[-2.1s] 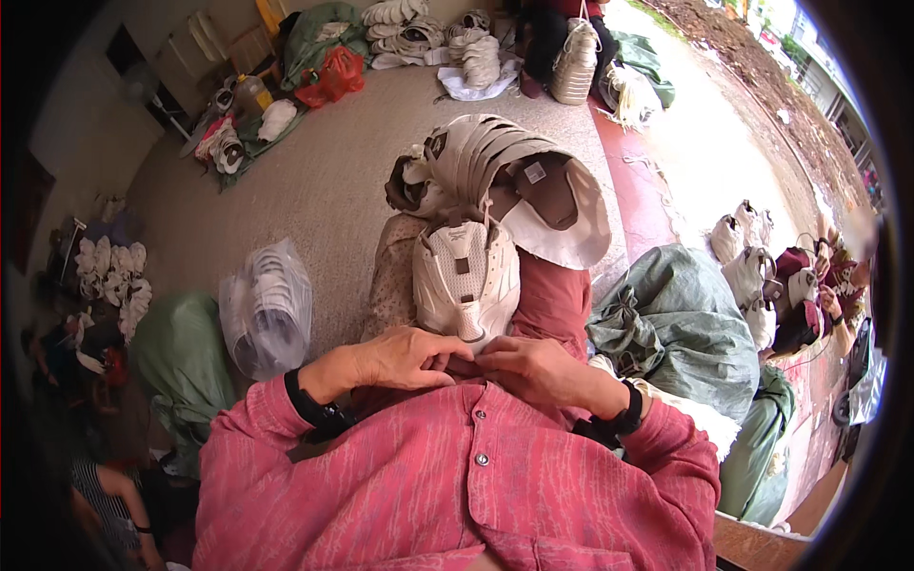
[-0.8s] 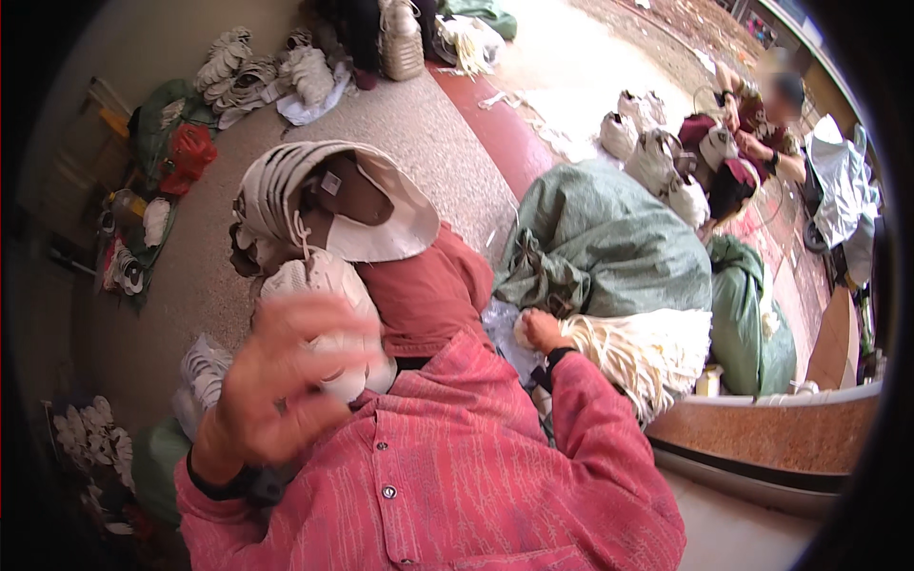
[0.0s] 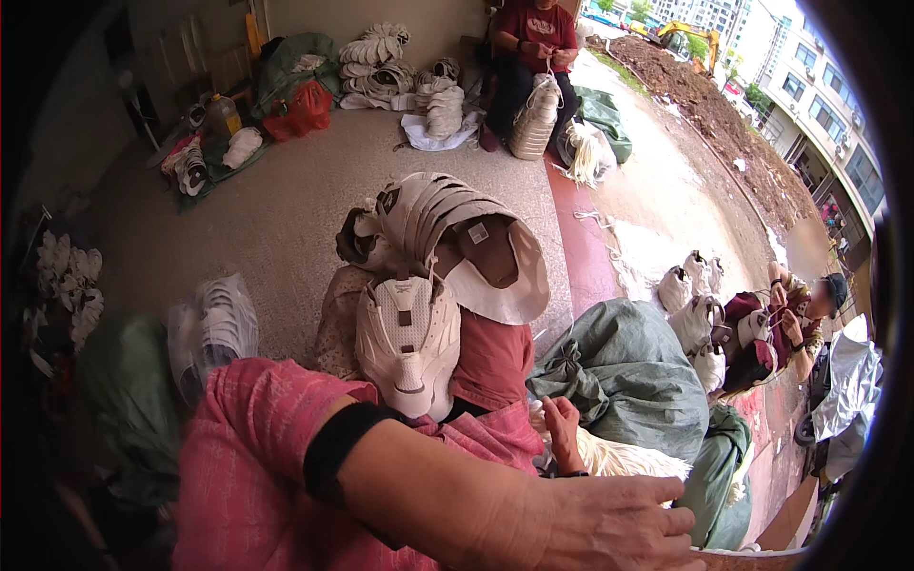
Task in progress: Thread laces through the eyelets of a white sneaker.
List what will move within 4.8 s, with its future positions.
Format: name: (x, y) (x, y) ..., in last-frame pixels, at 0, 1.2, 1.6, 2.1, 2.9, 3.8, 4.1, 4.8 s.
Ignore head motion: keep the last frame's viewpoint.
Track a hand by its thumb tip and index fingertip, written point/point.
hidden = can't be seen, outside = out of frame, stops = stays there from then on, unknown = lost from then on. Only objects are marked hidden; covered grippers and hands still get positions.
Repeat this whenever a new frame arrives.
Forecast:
bundle of cream shoelaces: (607, 457) (563, 464) (691, 433) (704, 431) (635, 441) stops
flat cream shoelace: hidden (398, 339) (210, 233) (310, 313) (366, 345) (404, 373) (386, 393) (402, 414)
left hand: outside/(686, 558) (265, 204)/(268, 231) (150, 211)/(161, 213) (296, 238)/(307, 262) (471, 396)/(477, 410) (174, 325)/(180, 334) (152, 346)/(159, 335) (406, 353)/(409, 341)
right hand: (547, 403)/(546, 412) (527, 467)/(530, 432) (736, 408)/(755, 399) (704, 444)/(713, 427) (545, 401)/(553, 345) (691, 363)/(686, 357) (715, 379)/(710, 369) (439, 358)/(435, 348)

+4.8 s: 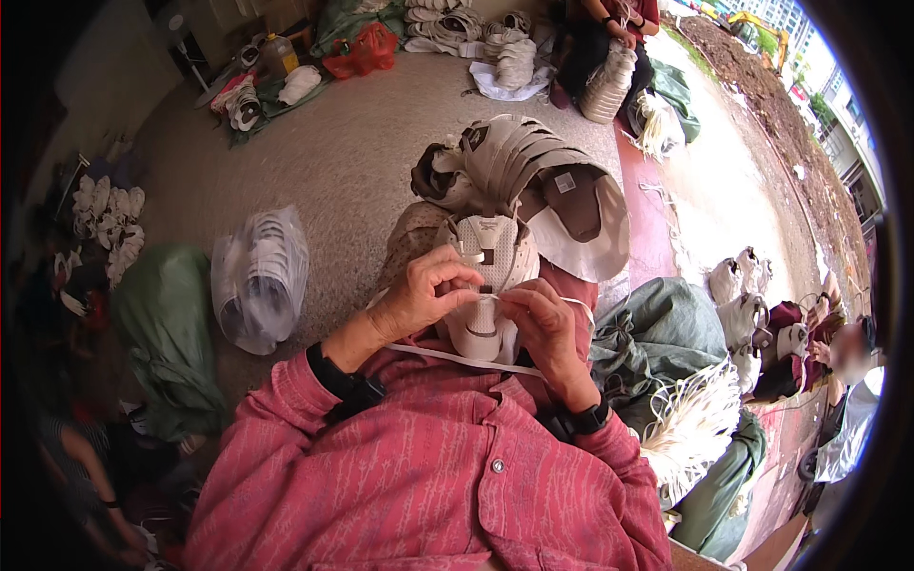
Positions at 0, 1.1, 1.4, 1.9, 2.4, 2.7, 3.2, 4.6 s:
flat cream shoelace: (464, 361) (472, 359) (473, 361) (475, 361) (461, 357) (426, 355) (469, 359) (477, 289)
left hand: (476, 297)/(481, 285) (479, 298)/(479, 287) (480, 301)/(481, 279) (477, 296)/(477, 281) (415, 270)/(413, 268) (300, 275)/(296, 269) (445, 306)/(433, 293) (130, 311)/(143, 292)
right hand: (508, 305)/(507, 295) (506, 305)/(501, 292) (511, 299)/(509, 287) (505, 296)/(499, 285) (508, 307)/(497, 281) (522, 308)/(525, 291) (588, 352)/(582, 351) (701, 321)/(699, 312)

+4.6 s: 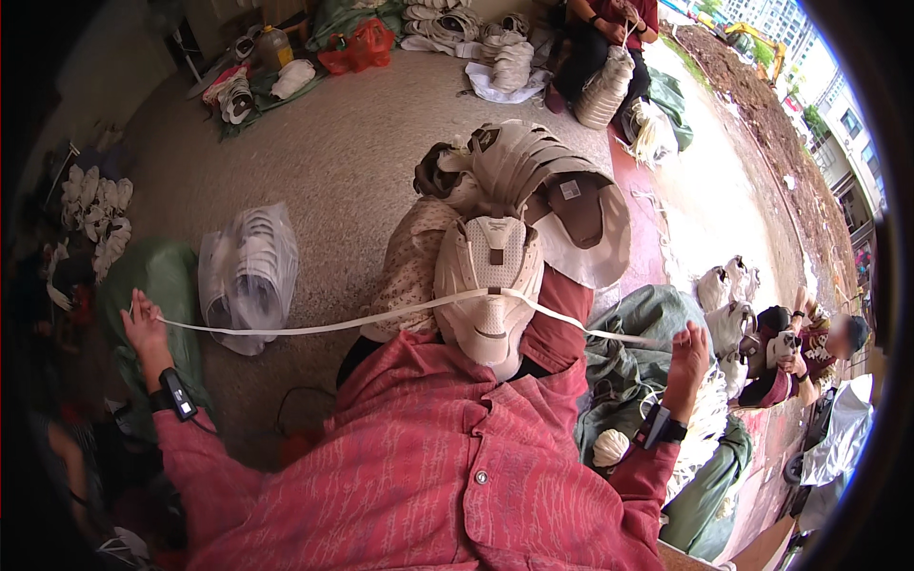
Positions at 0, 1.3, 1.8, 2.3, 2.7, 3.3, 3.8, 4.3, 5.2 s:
flat cream shoelace: (478, 294) (515, 300) (507, 305) (516, 312) (514, 316) (495, 302) (459, 300) (471, 300) (473, 304)
left hand: (116, 309)/(130, 290) (508, 294)/(504, 291) (502, 299)/(502, 294) (498, 294)/(503, 288) (505, 293)/(506, 287) (506, 292)/(505, 286) (405, 212)/(413, 202) (453, 307)/(455, 309) (458, 305)/(448, 305)
right hand: (695, 327)/(693, 319) (511, 313)/(508, 320) (510, 313)/(517, 303) (516, 304)/(516, 268) (513, 306)/(517, 276) (516, 305)/(526, 286) (522, 301)/(524, 282) (504, 288)/(507, 280) (495, 322)/(495, 313)

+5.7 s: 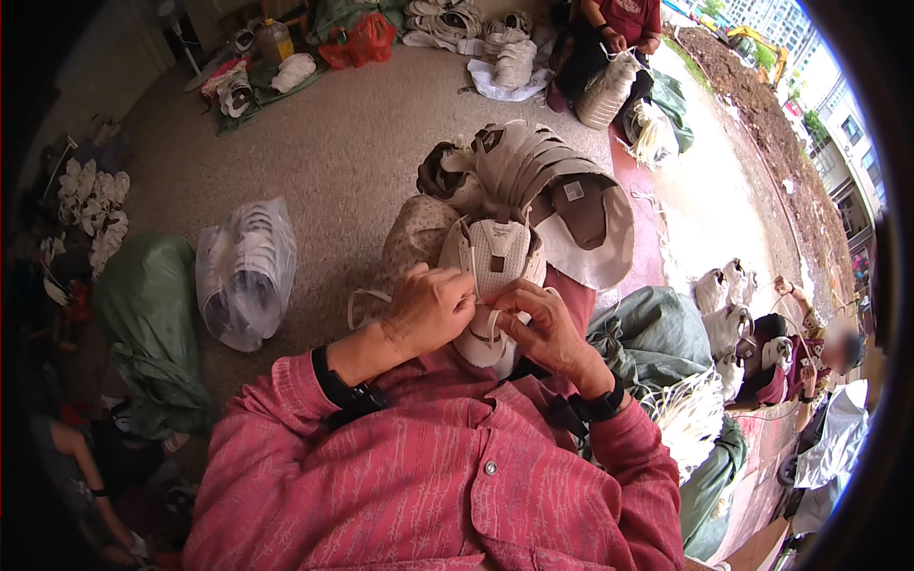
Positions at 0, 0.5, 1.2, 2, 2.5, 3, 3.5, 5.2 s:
flat cream shoelace: (488, 311) (493, 308) (490, 316) (498, 293) (487, 300) (486, 298) (479, 299) hidden
left hand: (470, 298)/(463, 290) (467, 303)/(473, 281) (467, 301)/(464, 287) (477, 282)/(471, 273) (484, 246)/(496, 248) (491, 254)/(492, 203) (486, 266)/(498, 193) (493, 384)/(504, 369)
right hand: (496, 320)/(496, 311) (522, 252)/(514, 244) (486, 288)/(480, 288) (520, 213)/(516, 220) (508, 216)/(502, 220) (494, 243)/(493, 237) (482, 256)/(483, 256) unknown

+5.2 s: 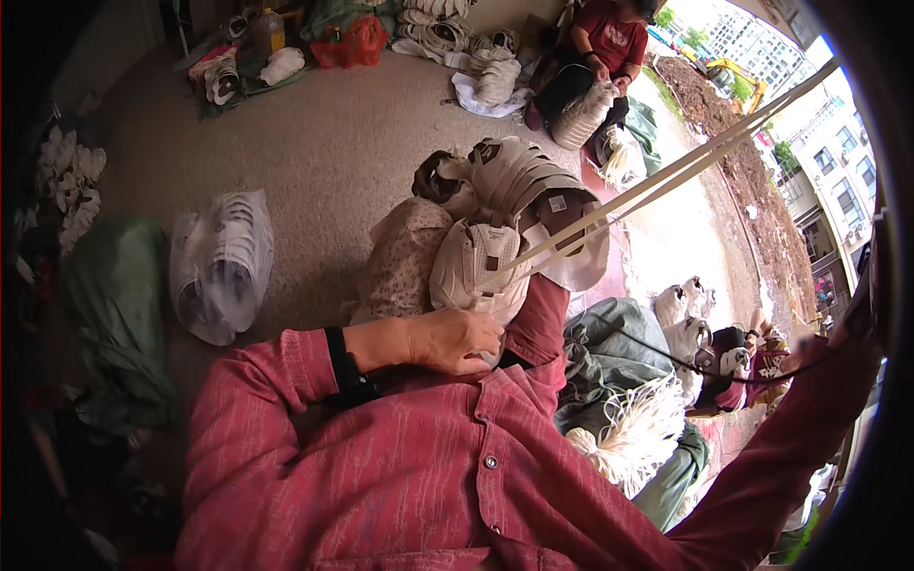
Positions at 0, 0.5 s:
white sneaker upper: (478, 283) (511, 287)
left hand: (483, 369)/(491, 355) (511, 270)/(520, 253)

